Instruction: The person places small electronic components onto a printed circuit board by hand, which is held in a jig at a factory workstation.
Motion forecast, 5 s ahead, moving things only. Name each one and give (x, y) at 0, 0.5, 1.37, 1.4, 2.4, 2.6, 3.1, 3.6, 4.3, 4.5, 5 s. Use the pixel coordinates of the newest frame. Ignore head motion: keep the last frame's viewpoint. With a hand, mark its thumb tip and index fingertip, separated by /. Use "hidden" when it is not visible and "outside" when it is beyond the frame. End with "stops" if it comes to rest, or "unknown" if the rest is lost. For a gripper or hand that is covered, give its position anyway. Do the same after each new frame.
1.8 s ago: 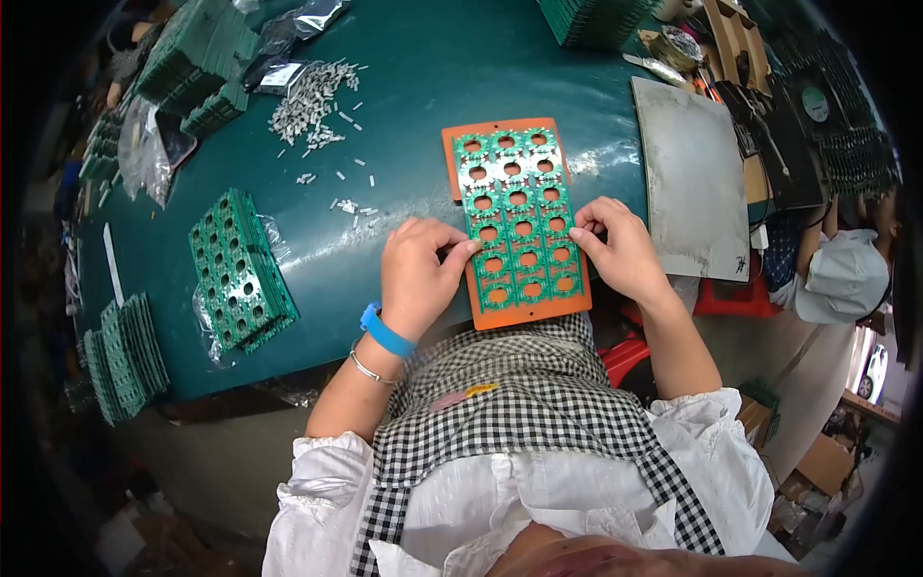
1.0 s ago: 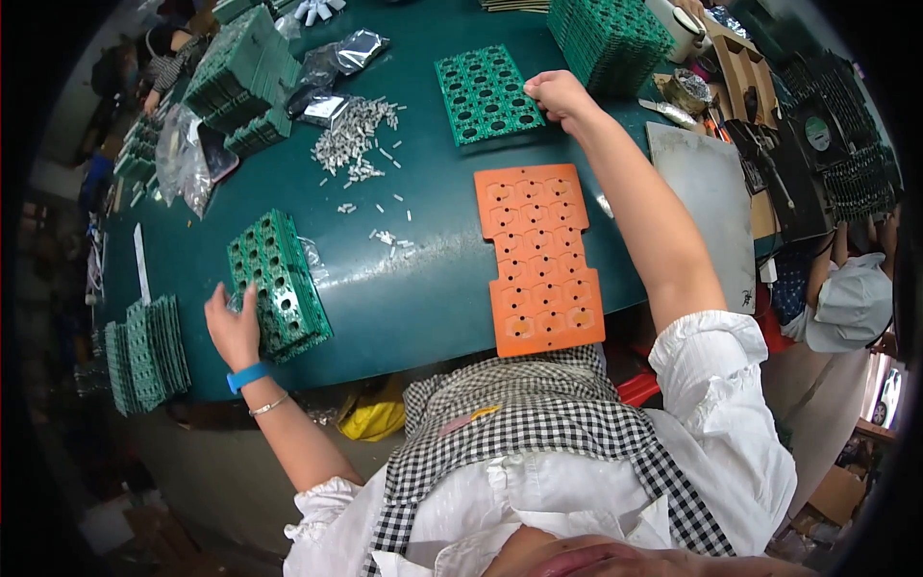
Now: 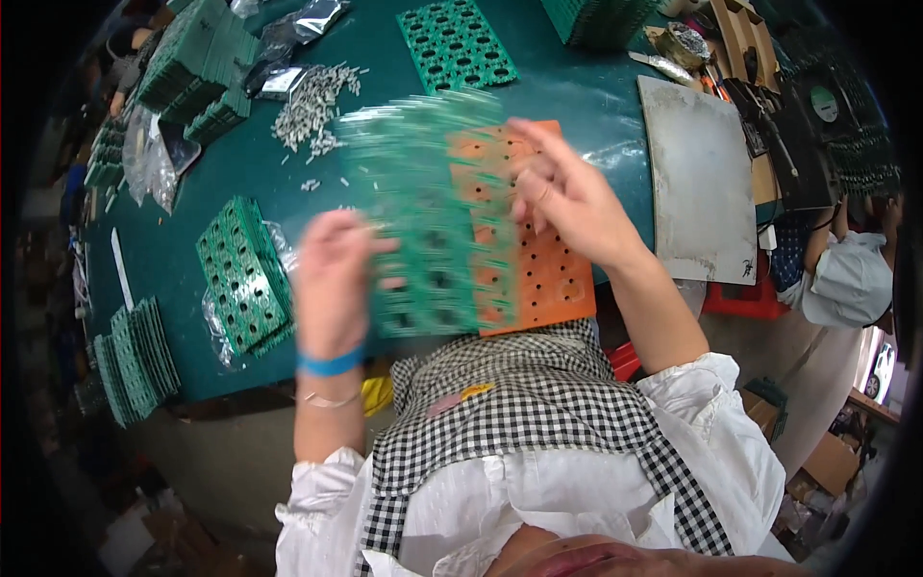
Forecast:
green circuit board panel: (433, 224) (536, 234) (525, 228) stops
small electronic component: hidden hidden (413, 211) (419, 210) (500, 251) (517, 252) (478, 210) (500, 211) (485, 145) (482, 147) hidden
left hand: (367, 228)/(362, 216) (371, 214)/(359, 207) (406, 210)/(415, 201) (410, 212)/(419, 204) (486, 251)/(497, 233) (507, 253)/(518, 246) (464, 210)/(480, 201) (495, 217)/(498, 205) (462, 202)/(467, 196) (467, 208)/(472, 202) (451, 198)/(458, 196)
right hand: (507, 200)/(497, 144) (549, 180)/(575, 130) (487, 180)/(480, 136) (486, 182)/(478, 137) (590, 166)/(584, 129) (672, 183)/(653, 153) (563, 215)/(552, 201) (509, 214)/(512, 204) (491, 141)/(499, 136) (490, 142)/(495, 137) (486, 160)/(488, 147)

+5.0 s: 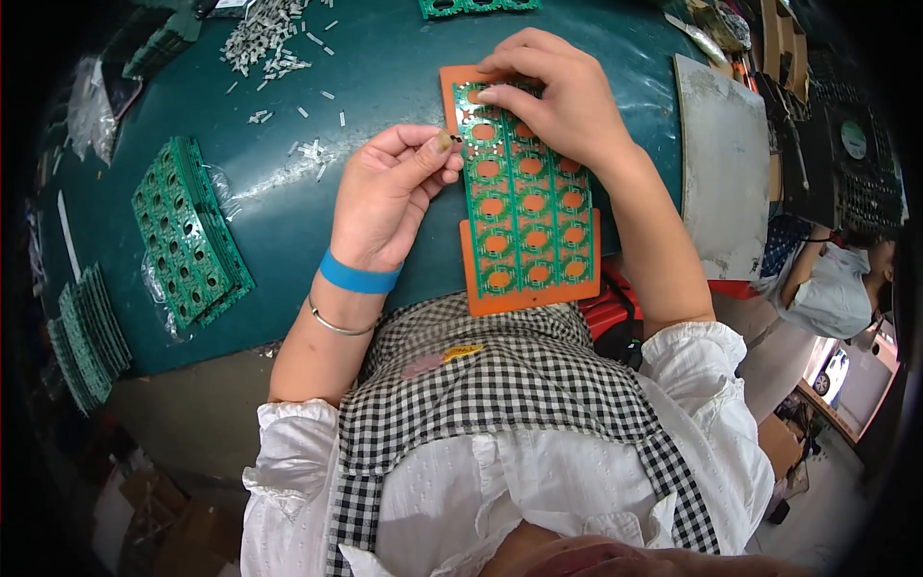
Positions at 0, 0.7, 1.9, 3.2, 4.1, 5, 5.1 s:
small electronic component: (456, 138) (486, 111) hidden hidden hidden hidden hidden
left hand: (438, 137)/(446, 134) (439, 132)/(441, 121) (452, 137)/(451, 117) (362, 117)/(349, 118) (453, 178)/(442, 137) (330, 98)/(333, 87) (336, 97)/(341, 87)
right hand: (485, 95)/(490, 79) (500, 110)/(505, 103) (495, 105)/(494, 97) (502, 137)/(506, 131) (471, 170)/(481, 160) (502, 173)/(510, 167) (502, 175)/(509, 168)

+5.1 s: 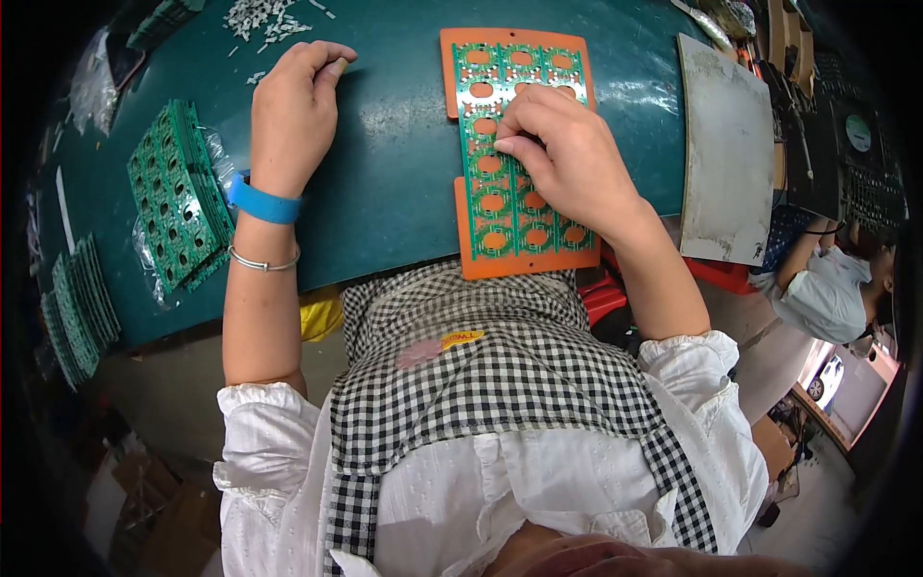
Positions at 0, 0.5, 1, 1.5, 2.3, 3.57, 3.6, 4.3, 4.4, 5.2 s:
small electronic component: hidden hidden hidden hidden hidden (416, 138) (421, 139) (509, 197) (511, 199) (504, 216)
left hand: (340, 60)/(347, 51) (384, 86)/(383, 71) (414, 111)/(412, 92) (419, 121)/(423, 104) (459, 139)/(477, 122) (402, 143)/(406, 131) (406, 146)/(412, 135) (349, 114)/(330, 100) (349, 120)/(331, 112) (380, 131)/(374, 125)
right hand: (506, 141)/(513, 135) (496, 148)/(497, 135) (504, 140)/(507, 131) (499, 141)/(500, 132) (488, 158)/(491, 153) (507, 179)/(510, 175) (504, 180)/(507, 175) (519, 195)/(531, 192) (521, 202)/(531, 199) (519, 214)/(524, 209)

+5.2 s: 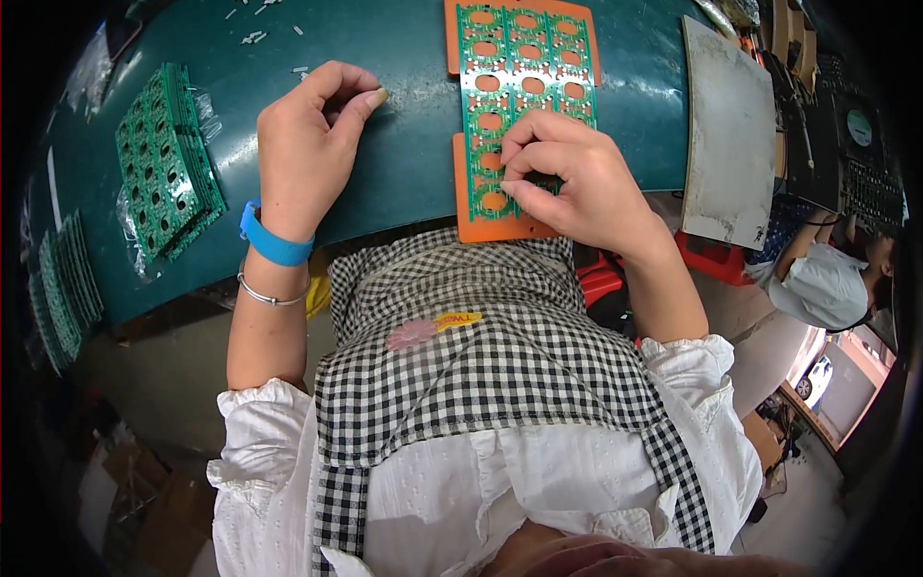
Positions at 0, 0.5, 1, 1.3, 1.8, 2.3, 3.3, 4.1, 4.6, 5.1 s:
small electronic component: hidden (409, 105) (484, 151) (552, 167) (549, 182) (541, 186) hidden hidden hidden hidden
small electronic component: hidden hidden hidden hidden hidden (429, 117) (517, 174) (545, 142) (541, 144) hidden
left hand: (376, 91)/(369, 85) (395, 110)/(401, 95) (468, 150)/(465, 111) (340, 91)/(332, 78) (352, 87)/(338, 86) (415, 119)/(424, 103) (508, 171)/(510, 132) (339, 83)/(329, 79) (378, 86)/(385, 80) (438, 107)/(442, 90)
right hand: (519, 182)/(524, 176) (506, 190)/(515, 179) (498, 158)/(509, 146) (569, 164)/(573, 158) (563, 178)/(568, 174) (558, 181)/(560, 177) (529, 181)/(539, 164) (557, 146)/(563, 141) (552, 147)/(559, 142) (538, 156)/(547, 128)

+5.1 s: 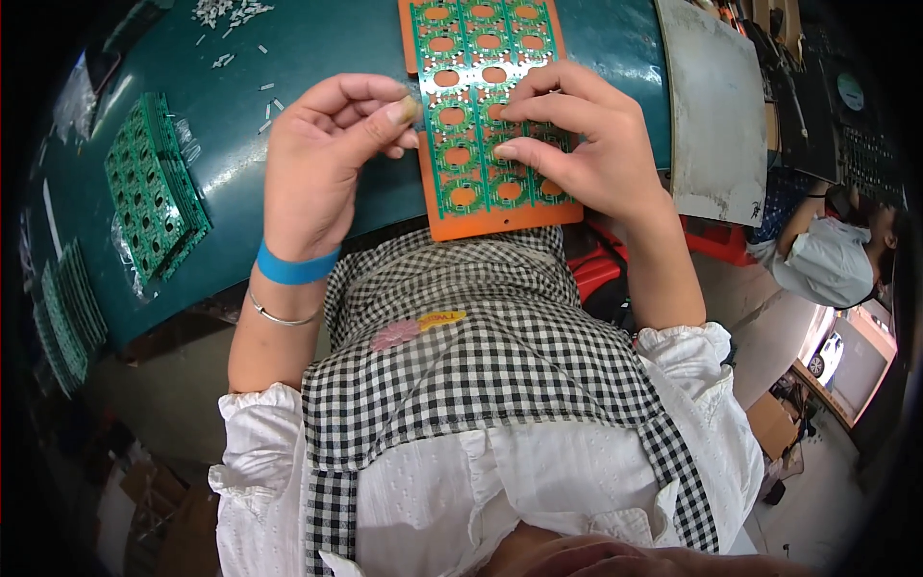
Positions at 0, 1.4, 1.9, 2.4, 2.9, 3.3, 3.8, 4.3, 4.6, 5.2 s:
left hand: (399, 110)/(404, 92) (300, 131)/(284, 128) (293, 133)/(279, 129) (340, 95)/(353, 71) (419, 78)/(423, 54) (435, 92)/(424, 72) (294, 101)/(280, 102) (304, 93)/(298, 90) (337, 87)/(339, 73) (338, 118)/(329, 95)
right hand: (510, 148)/(516, 118) (514, 92)/(518, 87) (499, 98)/(502, 91) (498, 101)/(489, 81) (454, 117)/(471, 90) (507, 92)/(504, 79) (518, 74)/(522, 67) (511, 62)/(514, 58) (500, 59)/(503, 50) (506, 65)/(511, 58)

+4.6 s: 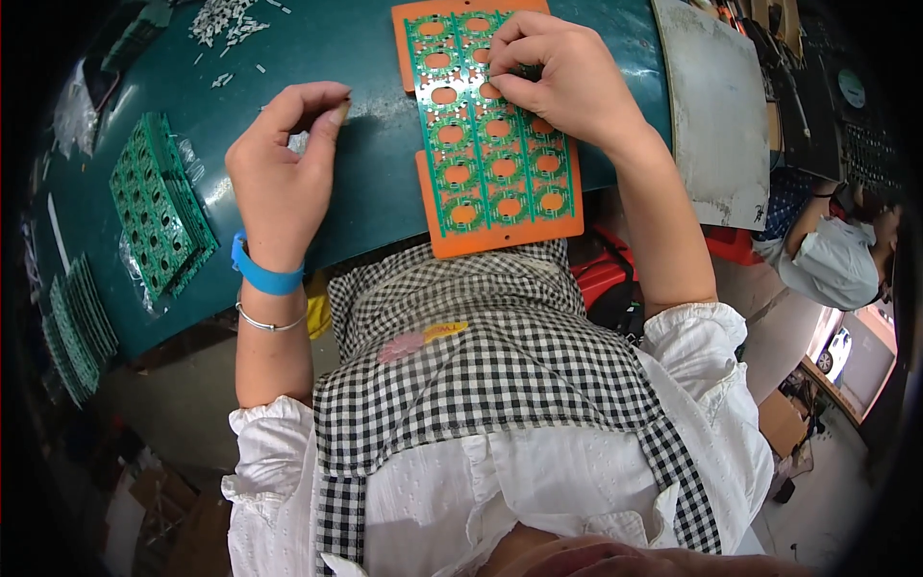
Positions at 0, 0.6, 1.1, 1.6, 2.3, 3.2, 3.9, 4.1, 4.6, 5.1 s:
left hand: (337, 106)/(338, 91) (341, 137)/(330, 115) (307, 114)/(296, 110) (336, 101)/(327, 96) (387, 102)/(388, 78) (270, 141)/(259, 136) (276, 187)/(263, 174) (277, 183)/(265, 177) (294, 155)/(295, 141) (336, 143)/(333, 135)
right hand: (499, 72)/(501, 63) (504, 79)/(509, 72) (512, 57)/(517, 53) (506, 58)/(514, 51) (495, 60)/(492, 48) (500, 26)/(504, 30) (490, 25)/(494, 20) (491, 26)/(497, 21) (489, 19)/(494, 17) (498, 23)/(501, 19)

